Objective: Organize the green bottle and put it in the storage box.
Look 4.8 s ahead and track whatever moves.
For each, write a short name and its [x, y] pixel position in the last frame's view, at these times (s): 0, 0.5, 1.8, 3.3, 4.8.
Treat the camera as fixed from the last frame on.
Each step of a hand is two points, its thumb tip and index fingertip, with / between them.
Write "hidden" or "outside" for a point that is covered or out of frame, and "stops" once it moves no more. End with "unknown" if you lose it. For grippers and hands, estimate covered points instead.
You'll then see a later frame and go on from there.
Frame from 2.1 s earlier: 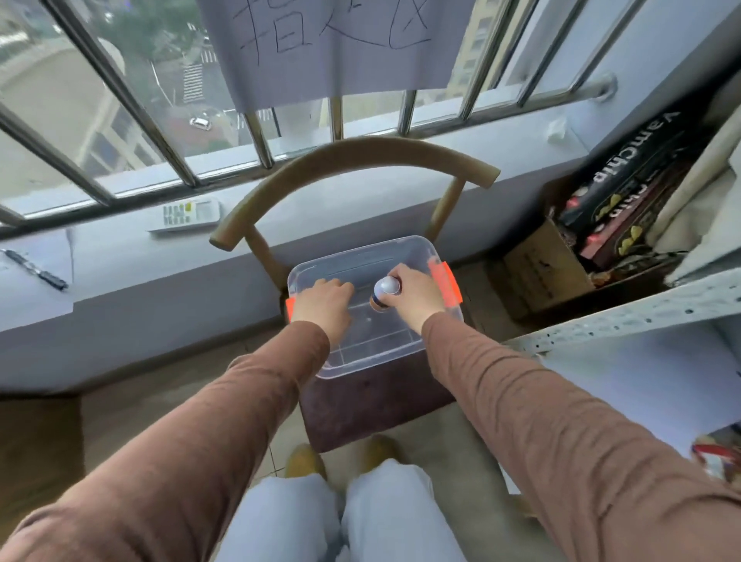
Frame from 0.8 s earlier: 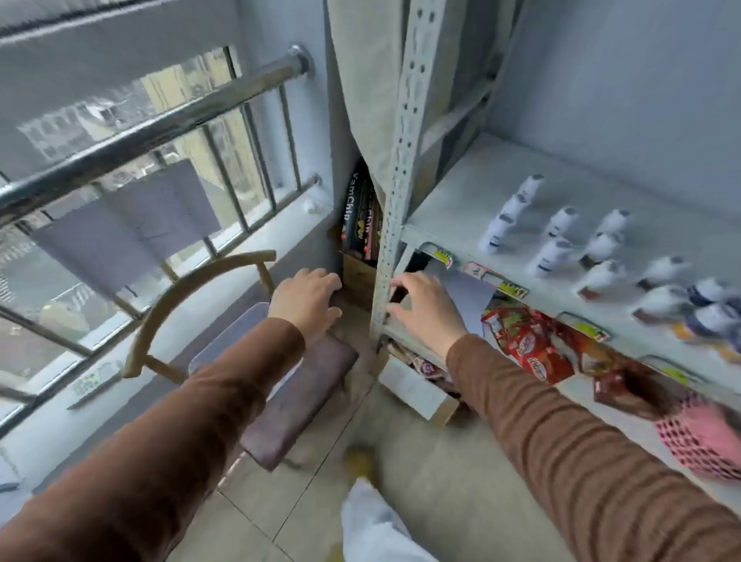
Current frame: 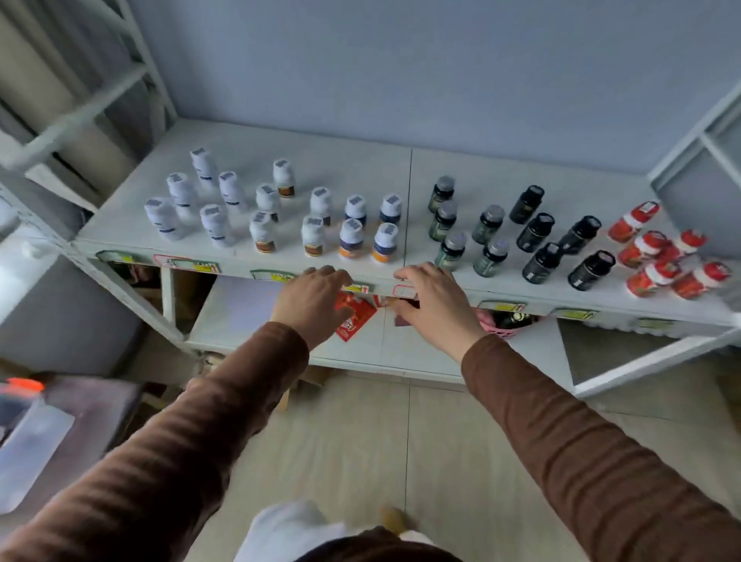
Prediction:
green bottle with silver cap: [449, 251] [449, 251] [456, 200] [438, 247] [438, 247]
left hand: [354, 306]/[351, 280] [430, 266]/[423, 245] [451, 190]/[479, 204] [433, 211]/[422, 196] [426, 214]/[414, 196]
right hand: [394, 300]/[398, 275] [460, 241]/[455, 222] [459, 158]/[456, 173] [451, 221]/[434, 208] [447, 212]/[440, 200]

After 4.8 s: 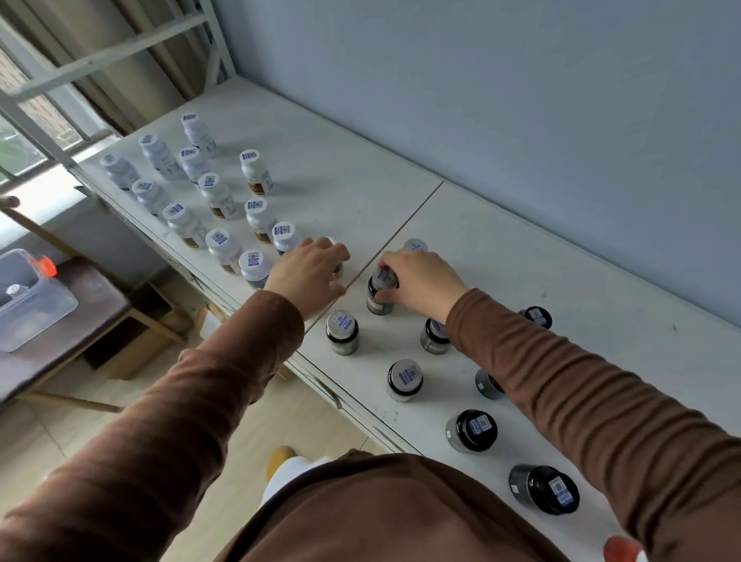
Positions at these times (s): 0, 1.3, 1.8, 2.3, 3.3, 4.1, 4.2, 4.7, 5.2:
green bottle with silver cap: [415, 247] [407, 193] [400, 191] [418, 231] [414, 258] stops
green bottle with silver cap: [404, 380] [404, 380] [404, 380] [404, 380] [404, 380] [381, 356] [361, 360] [390, 385] [403, 374]
left hand: [345, 284]/[346, 254] [399, 200]/[401, 198] [380, 199]/[402, 213] [388, 252]/[384, 215] [373, 353]/[375, 313] [361, 351]/[392, 366] [350, 345]/[385, 384] [378, 417]/[388, 384] [392, 424]/[379, 398]
right hand: [377, 293]/[384, 272] [428, 165]/[430, 177] [417, 145]/[413, 172] [412, 220]/[417, 202] [410, 349]/[401, 321] [382, 312]/[402, 327] [365, 308]/[385, 325] [393, 383]/[397, 352] [405, 381]/[392, 349]

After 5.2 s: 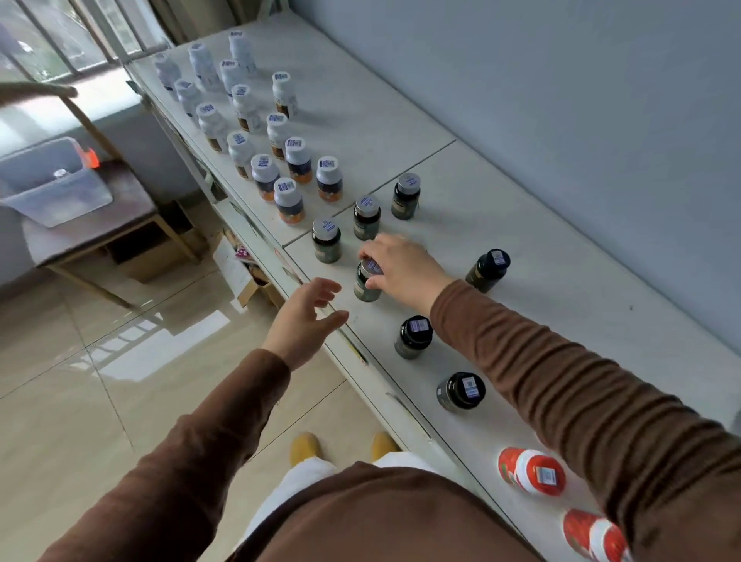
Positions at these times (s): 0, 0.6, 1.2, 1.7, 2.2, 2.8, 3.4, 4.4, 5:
green bottle with silver cap: [409, 264] [409, 264] [425, 224] [443, 187] [445, 194] [411, 253] stops
left hand: [347, 311]/[341, 290] [355, 263]/[354, 236] [417, 246]/[411, 215] [437, 179]/[459, 219] [448, 225]/[424, 197] [392, 236]/[394, 214] [394, 279]/[397, 247] [391, 320]/[400, 287] [385, 208]/[382, 182]
right hand: [367, 281]/[363, 255] [408, 241]/[409, 221] [446, 215]/[444, 203] [467, 128]/[478, 154] [460, 178]/[461, 163] [411, 252]/[417, 235] [445, 279]/[449, 255] [409, 287]/[414, 261] [406, 200]/[399, 178]

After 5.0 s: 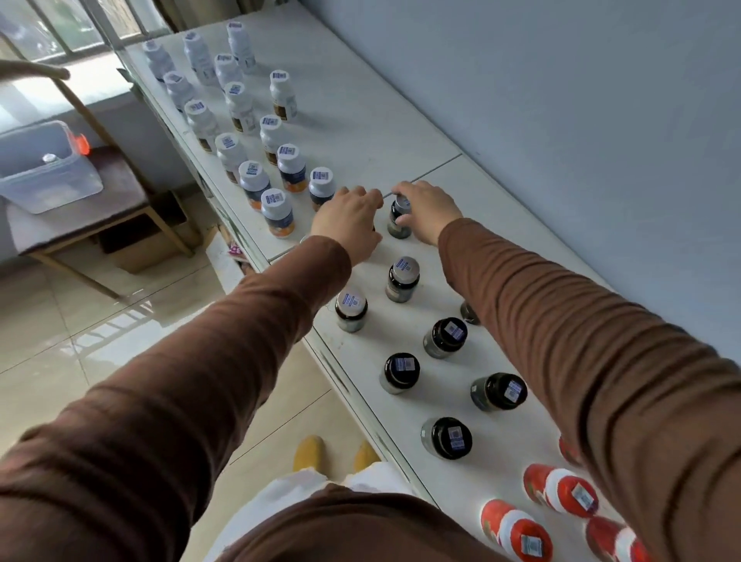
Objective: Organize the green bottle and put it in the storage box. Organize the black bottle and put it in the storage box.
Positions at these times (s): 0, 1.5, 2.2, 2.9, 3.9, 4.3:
green bottle with silver cap: [401, 217] outside outside [41, 173] [50, 176] [53, 177]
left hand: [379, 230]/[378, 200] outside outside [6, 170]/[9, 162] outside outside
right hand: [403, 220]/[397, 195] outside outside [45, 167]/[46, 165] outside [5, 125]/[32, 110]

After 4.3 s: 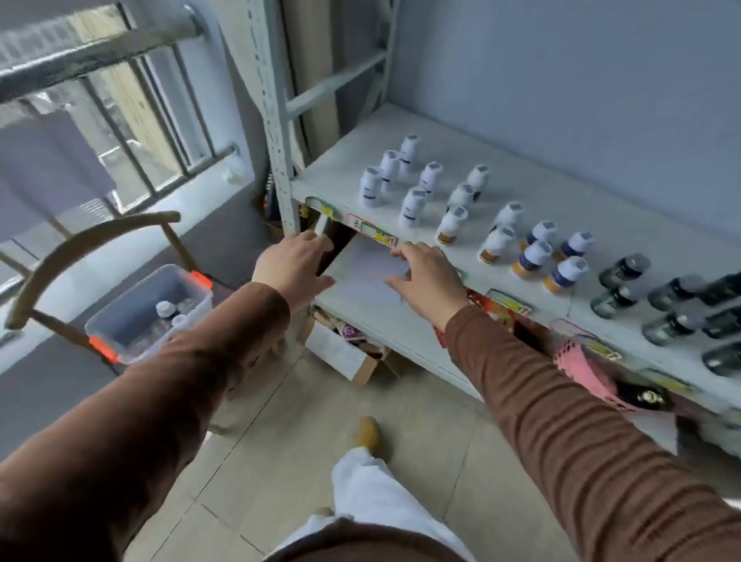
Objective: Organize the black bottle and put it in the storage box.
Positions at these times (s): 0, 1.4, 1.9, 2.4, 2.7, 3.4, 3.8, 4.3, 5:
black bottle with gold label: [724, 357] outside outside outside outside [730, 356] [716, 359] stops
black bottle with gold label: [724, 321] [724, 321] [724, 321] [724, 321] [724, 321] [724, 321] [724, 321] [738, 291] outside
left hand: [335, 278]/[331, 246] outside/[731, 352] outside outside outside [737, 374]/[718, 342] outside/[737, 307] outside outside
right hand: [390, 276]/[396, 255] outside outside outside outside outside outside outside outside

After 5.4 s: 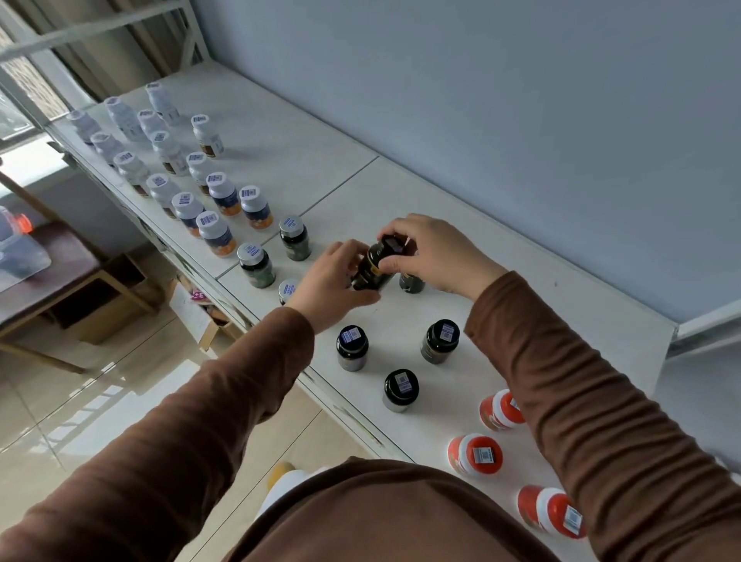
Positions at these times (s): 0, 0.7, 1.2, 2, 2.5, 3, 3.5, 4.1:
black bottle with gold label: [379, 262] [380, 308] [380, 308] [380, 308] [380, 308] hidden hidden hidden
black bottle with gold label: [411, 282] [411, 282] [416, 266] [393, 201] [348, 217] [48, 262] outside outside
left hand: [380, 296]/[371, 259] [364, 271]/[367, 242] [399, 269]/[398, 245] [382, 196]/[411, 213] [361, 241]/[334, 211] [77, 294]/[44, 263] outside outside
right hand: [379, 264]/[379, 239] [390, 278]/[392, 254] [428, 264]/[416, 245] [398, 150]/[410, 173] [343, 191]/[350, 180] [16, 259]/[28, 225] outside outside

